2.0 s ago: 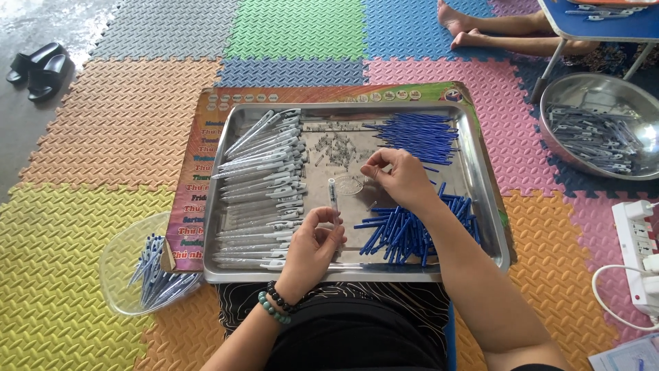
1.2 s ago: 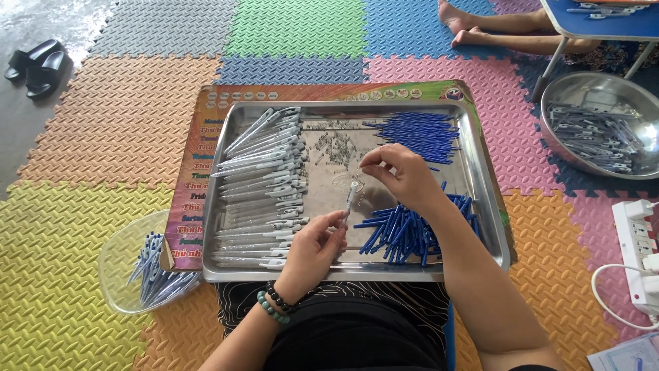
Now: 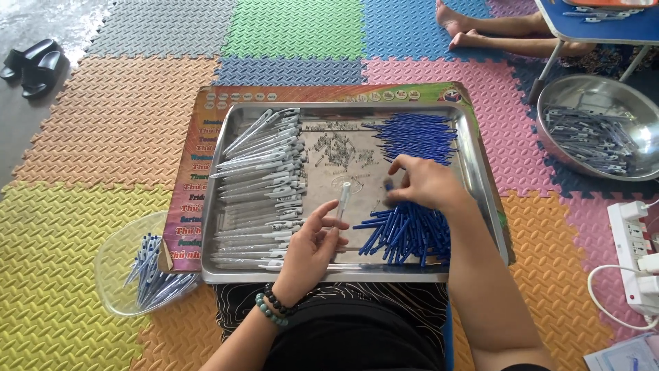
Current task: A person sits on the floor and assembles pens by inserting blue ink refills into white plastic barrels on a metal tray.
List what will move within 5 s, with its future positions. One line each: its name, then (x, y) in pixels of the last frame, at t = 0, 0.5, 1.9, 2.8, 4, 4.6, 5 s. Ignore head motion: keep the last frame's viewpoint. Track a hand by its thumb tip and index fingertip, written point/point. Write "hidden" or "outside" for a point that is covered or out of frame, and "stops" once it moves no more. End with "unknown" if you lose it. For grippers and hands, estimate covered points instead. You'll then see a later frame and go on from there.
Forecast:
white pen barrel: (341, 209) (333, 210) (328, 215) (350, 223) (346, 220) stops
thin blue ink refill: hidden (401, 172) (387, 158) (366, 190) hidden hidden hidden
left hand: (333, 230)/(335, 202) (327, 221)/(333, 208) (324, 218)/(332, 204) (341, 234)/(350, 216) (337, 233)/(345, 210) (334, 232)/(344, 210) (332, 231)/(344, 210)
right hand: (390, 200)/(393, 179) (414, 166)/(413, 163) (415, 126)/(417, 119) (373, 168)/(375, 166) (374, 169)/(369, 158) (371, 174)/(366, 164) (369, 179)/(362, 171)

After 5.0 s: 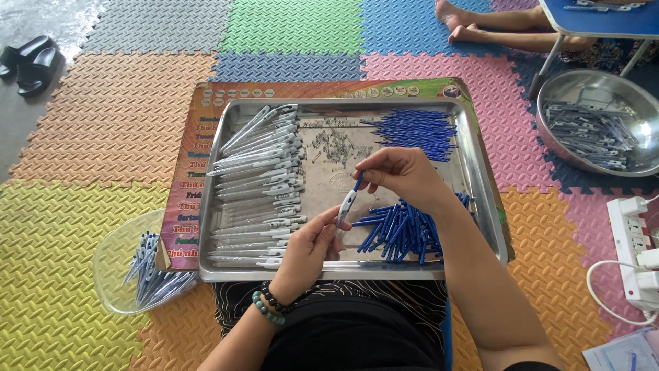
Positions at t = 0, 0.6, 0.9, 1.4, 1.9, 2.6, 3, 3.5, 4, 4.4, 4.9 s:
white pen barrel: (343, 214) (342, 216) (341, 216) (340, 216) (339, 214) (117, 228) hidden hidden hidden hidden hidden
white pen barrel: hidden hidden hidden hidden hidden hidden hidden (261, 212) (349, 217) stops
small metal spring: hidden hidden hidden hidden hidden hidden (363, 165) (368, 160) (356, 179) (354, 191) hidden
left hand: (329, 226)/(341, 206) (330, 227)/(341, 205) (330, 226)/(341, 204) (331, 227)/(340, 204) (328, 230)/(335, 203) (106, 234)/(89, 217) (250, 223)/(260, 219) (256, 215)/(266, 205) (348, 227)/(347, 207) (349, 229)/(348, 209) (348, 229)/(344, 206)
right hand: (367, 175)/(360, 166) (364, 185)/(361, 178) (357, 186)/(358, 180) (354, 186)/(355, 186) (381, 156)/(383, 153) (376, 191)/(380, 189) (374, 172)/(366, 165) (372, 162)/(373, 153) (362, 180)/(364, 170) (359, 192)/(359, 181) (418, 155)/(414, 151)

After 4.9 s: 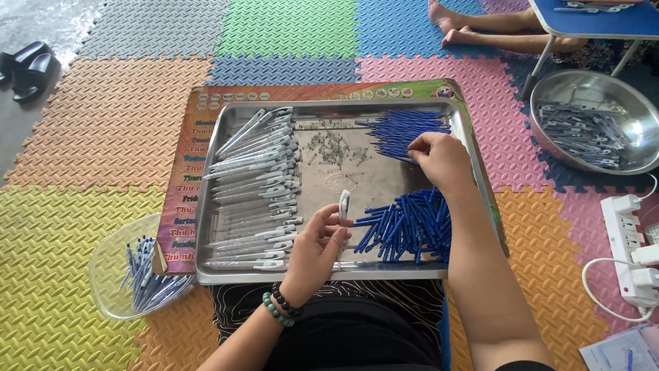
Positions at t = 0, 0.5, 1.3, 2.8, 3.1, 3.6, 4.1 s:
thin blue ink refill: (403, 159) (380, 150) (376, 160) hidden hidden hidden hidden
blue pen plunger: hidden hidden hidden (397, 189) (367, 181) (364, 183) (360, 186)
right hand: (413, 156)/(410, 152) (388, 157)/(388, 151) (387, 143)/(378, 140) (390, 172)/(392, 176) (374, 160)/(370, 159) (367, 168)/(366, 164) (365, 171)/(362, 169)

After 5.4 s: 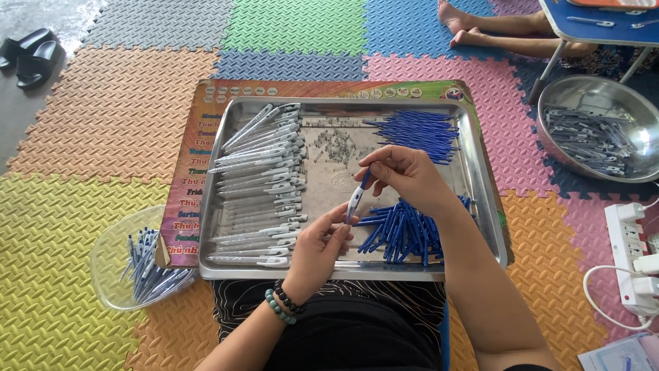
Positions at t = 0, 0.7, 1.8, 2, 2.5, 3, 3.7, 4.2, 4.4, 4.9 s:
white pen barrel: (350, 213) (351, 212) (347, 211) (347, 211) (348, 211) (309, 190) hidden hidden hidden hidden
white pen barrel: hidden hidden hidden hidden hidden hidden hidden hidden (262, 182) (356, 213)
blue pen plunger: (366, 178) (367, 179) (359, 185) (359, 184) (362, 185) (316, 163) hidden hidden hidden hidden
small metal spring: hidden hidden hidden hidden hidden hidden hidden hidden (368, 180) (379, 159)
left hand: (346, 228)/(349, 203) (347, 228)/(349, 202) (343, 224)/(346, 203) (343, 225)/(346, 203) (345, 227)/(347, 203) (301, 219)/(298, 186) (167, 204)/(162, 189) (249, 187)/(259, 179) (249, 190)/(256, 180) (352, 226)/(357, 209)
right hand: (374, 167)/(363, 163) (374, 166)/(370, 163) (364, 176)/(359, 183) (363, 176)/(360, 185) (364, 174)/(363, 190) (398, 181)/(410, 185) (386, 184)/(385, 179) (374, 196)/(374, 193) (373, 179)/(374, 178) (382, 154)/(384, 156)

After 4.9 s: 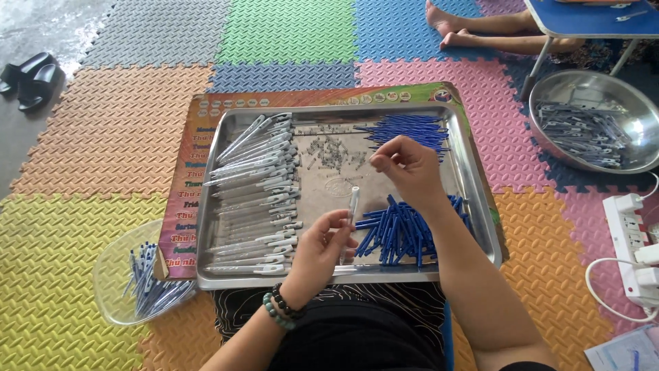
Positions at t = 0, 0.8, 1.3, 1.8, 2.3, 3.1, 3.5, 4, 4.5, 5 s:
white pen barrel: (350, 216) (345, 213) (342, 211) (341, 212) (343, 212) (347, 212) (336, 214) (338, 213) (343, 213) (349, 215)
thin blue ink refill: hidden hidden (400, 161) (397, 163) (367, 164) (356, 182) hidden hidden hidden hidden
left hand: (346, 229)/(350, 212) (343, 227)/(346, 210) (338, 224)/(341, 205) (337, 225)/(341, 204) (334, 225)/(341, 204) (336, 228)/(346, 205) (329, 224)/(335, 200) (332, 224)/(336, 200) (334, 226)/(343, 205) (339, 231)/(349, 209)
right hand: (372, 157)/(374, 159) (375, 152)/(373, 148) (410, 160)/(410, 158) (409, 165)/(410, 163) (373, 155)/(364, 154) (359, 170)/(360, 151) (366, 212)/(369, 206) (360, 183)/(356, 180) (366, 177)/(359, 177) (368, 169)/(364, 160)

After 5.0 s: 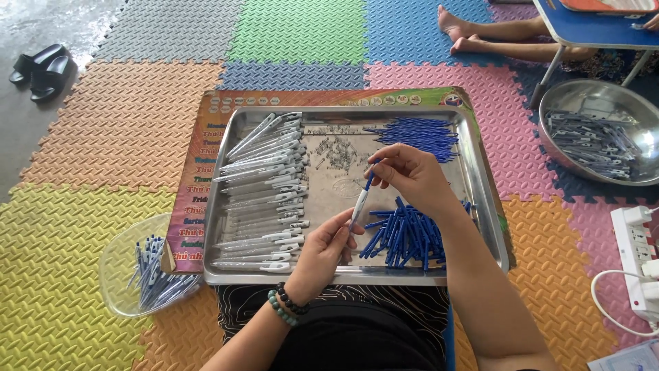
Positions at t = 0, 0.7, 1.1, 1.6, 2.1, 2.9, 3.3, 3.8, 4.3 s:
white pen barrel: (355, 214) (353, 213) (351, 213) (351, 213) (351, 214) (266, 204) (119, 232) hidden hidden
white pen barrel: hidden hidden hidden hidden hidden hidden hidden (268, 201) (310, 206)
blue pen plunger: (370, 179) (368, 179) (365, 183) (363, 186) (364, 188) (199, 203) (128, 209) hidden hidden
small metal spring: hidden hidden hidden hidden hidden hidden hidden (361, 188) (359, 165)
left hand: (344, 230)/(355, 208) (343, 227)/(353, 206) (341, 226)/(350, 205) (341, 226)/(350, 205) (341, 228)/(350, 207) (261, 221)/(260, 195) (111, 249)/(112, 235) (259, 211)/(268, 200) (315, 213)/(316, 194)
right hand: (376, 168)/(372, 159) (376, 168)/(371, 165) (372, 175)/(365, 175) (367, 182)/(364, 184) (366, 183)/(365, 188) (387, 180)/(389, 176) (368, 181)/(367, 177) (366, 186)/(365, 182) (367, 165)/(362, 163)

